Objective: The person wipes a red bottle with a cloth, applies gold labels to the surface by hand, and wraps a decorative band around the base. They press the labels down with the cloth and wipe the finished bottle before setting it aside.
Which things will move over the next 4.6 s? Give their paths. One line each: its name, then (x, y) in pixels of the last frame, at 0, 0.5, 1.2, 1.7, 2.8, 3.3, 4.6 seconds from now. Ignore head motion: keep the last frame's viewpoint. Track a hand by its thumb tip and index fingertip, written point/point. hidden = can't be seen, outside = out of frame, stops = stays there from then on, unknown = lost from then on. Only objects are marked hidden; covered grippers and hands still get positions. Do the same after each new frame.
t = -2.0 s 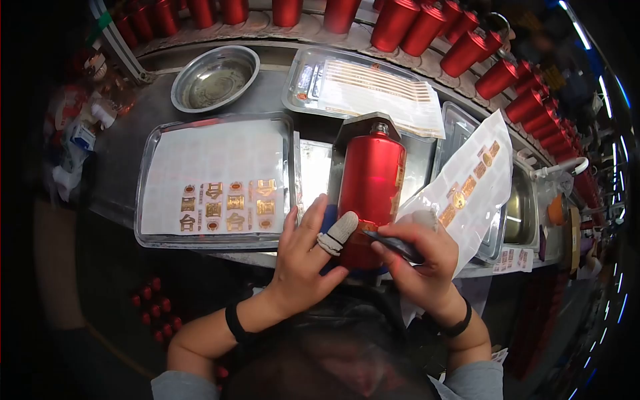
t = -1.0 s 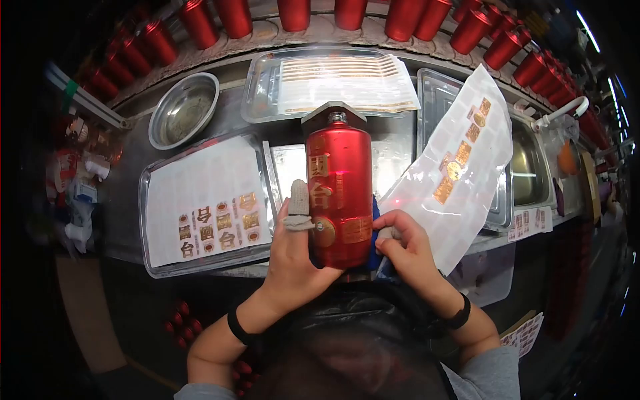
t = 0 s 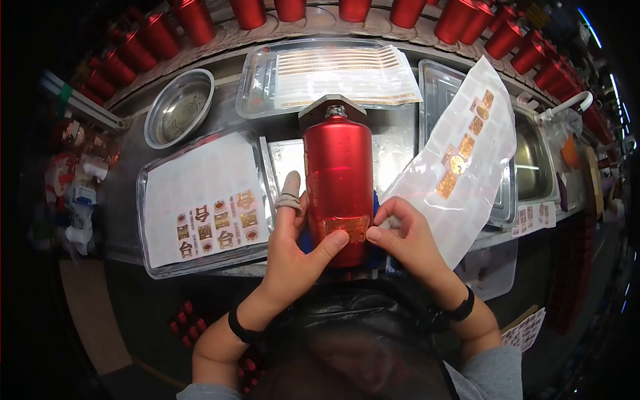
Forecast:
dark blue scraper card: (393, 265) (383, 278) (379, 280) (374, 285) (380, 276) stops
left hand: (343, 233)/(296, 175) (342, 235)/(297, 175) (334, 230)/(294, 175) (307, 217)/(294, 179) (338, 234)/(292, 178) (329, 232)/(292, 179) (323, 226)/(292, 178)
right hand: (366, 230)/(377, 224) (366, 238)/(372, 236) (360, 236)/(370, 236) (355, 241)/(365, 241) (365, 234)/(371, 233) stops

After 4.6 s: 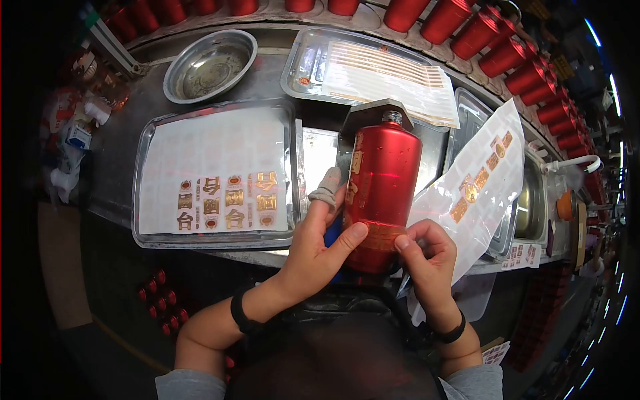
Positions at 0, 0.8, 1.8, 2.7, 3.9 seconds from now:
dark blue scraper card: (404, 283) (408, 277) hidden hidden (400, 250)
left hand: (364, 229)/(335, 171) (348, 220)/(332, 172) (361, 235)/(334, 176) (366, 235)/(338, 176) (359, 235)/(336, 176)
right hand: (398, 239)/(403, 244) (408, 234)/(409, 237) (392, 242)/(407, 236) (395, 240)/(408, 241) (390, 253)/(404, 234)

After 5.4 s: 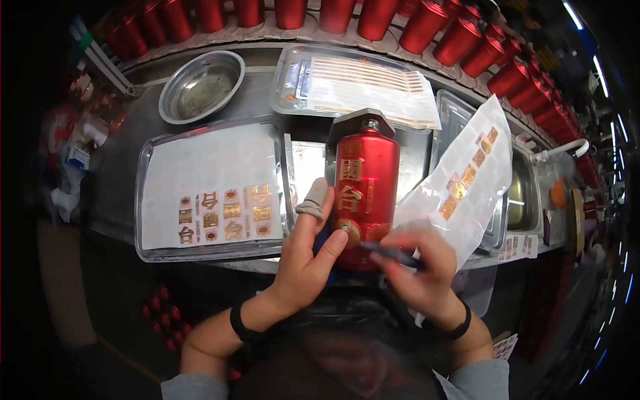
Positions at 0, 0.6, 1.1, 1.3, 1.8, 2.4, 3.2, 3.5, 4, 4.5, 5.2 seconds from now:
dark blue scraper card: (392, 254) (412, 245) (413, 242) (416, 236) (424, 237) (408, 266) (418, 243) (421, 242) (414, 257) (406, 258) (444, 115)
left hand: (340, 232)/(317, 186) (363, 234)/(327, 177) (353, 239)/(338, 188) (372, 252)/(382, 223) (367, 270)/(374, 243) (352, 259)/(335, 195) (359, 264)/(385, 224) (353, 266)/(363, 217) (365, 262)/(385, 210) (365, 262)/(389, 209) (322, 253)/(296, 186)
right hand: (382, 256)/(390, 242) (408, 230)/(418, 227) (409, 230)/(417, 224) (420, 226)/(423, 220) (417, 239)/(432, 222) (400, 263)/(413, 254) (405, 246)/(419, 239) (407, 248)/(423, 240) (398, 256)/(412, 251) (393, 263)/(406, 240) (437, 85)/(443, 81)

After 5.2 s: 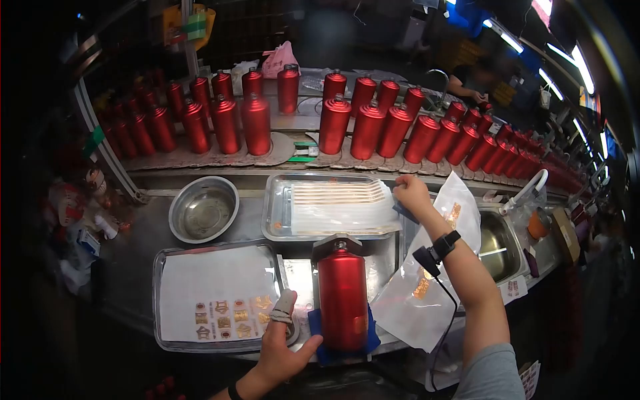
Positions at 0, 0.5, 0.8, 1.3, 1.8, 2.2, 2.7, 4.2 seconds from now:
dark blue scraper card: (405, 212) (390, 192) (390, 193) (387, 189) (363, 182) (426, 271) hidden hidden
thin gold decorative band: hidden hidden (339, 185) (356, 180) (300, 180) (349, 250) (391, 341) (361, 345)
left hand: (316, 340)/(291, 297) (308, 328)/(286, 289) (313, 323)/(292, 287) (304, 327)/(277, 285) (282, 233)/(272, 207) (335, 261)/(334, 227) (354, 354)/(360, 331) (333, 348)/(313, 316)
right hand: (395, 188)/(400, 182) (375, 183)/(381, 179) (371, 180)/(378, 177) (369, 170)/(375, 172) (332, 154)/(339, 150) (384, 231)/(396, 227) (432, 324)/(432, 327) (384, 345)/(387, 343)

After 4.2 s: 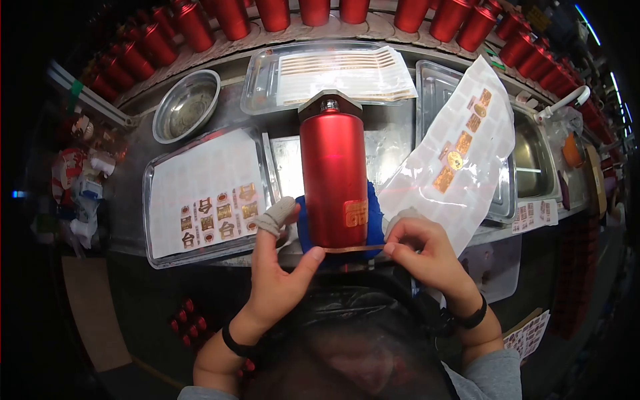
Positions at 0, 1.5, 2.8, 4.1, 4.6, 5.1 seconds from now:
left hand: (316, 249)/(290, 204) (324, 250)/(293, 200) (334, 251)/(330, 248) (338, 258)/(344, 257) (332, 260)/(336, 256) (337, 251)/(335, 250)
right hand: (387, 250)/(392, 249) (375, 243)/(385, 243) (375, 247)/(384, 246) (370, 245)/(381, 245) (373, 245)/(383, 244) (370, 248)/(375, 246)

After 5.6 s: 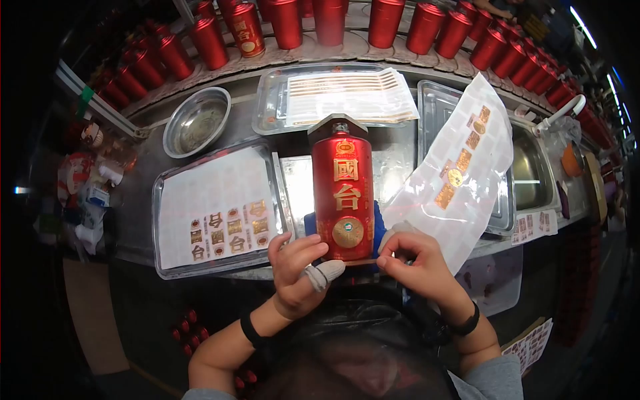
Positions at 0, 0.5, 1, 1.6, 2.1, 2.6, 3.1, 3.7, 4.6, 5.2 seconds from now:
rectangular gold label: hidden (362, 230) (358, 230) (350, 230) (341, 231) (336, 231) (336, 229) hidden hidden hidden
thin gold decorative band: (358, 262) (359, 262) (361, 261) (364, 259) (354, 263) (355, 262) (366, 259) (358, 262) (349, 263) (344, 263)
left hand: (333, 269)/(338, 266) (344, 267)/(344, 267) (340, 269)/(344, 270) (350, 269)/(351, 269) (336, 263)/(337, 264) (345, 264)/(342, 261) (352, 267)/(356, 263) (343, 267)/(348, 265) (331, 266)/(332, 261) (332, 266)/(336, 263)
right hand: (381, 264)/(386, 262) (374, 264)/(380, 262) (374, 260)/(381, 258) (374, 260)/(379, 258) (374, 265)/(378, 264) (370, 263)/(376, 263) (370, 262)/(378, 262) (366, 262)/(373, 262) (350, 268)/(373, 257) (354, 263)/(373, 254)

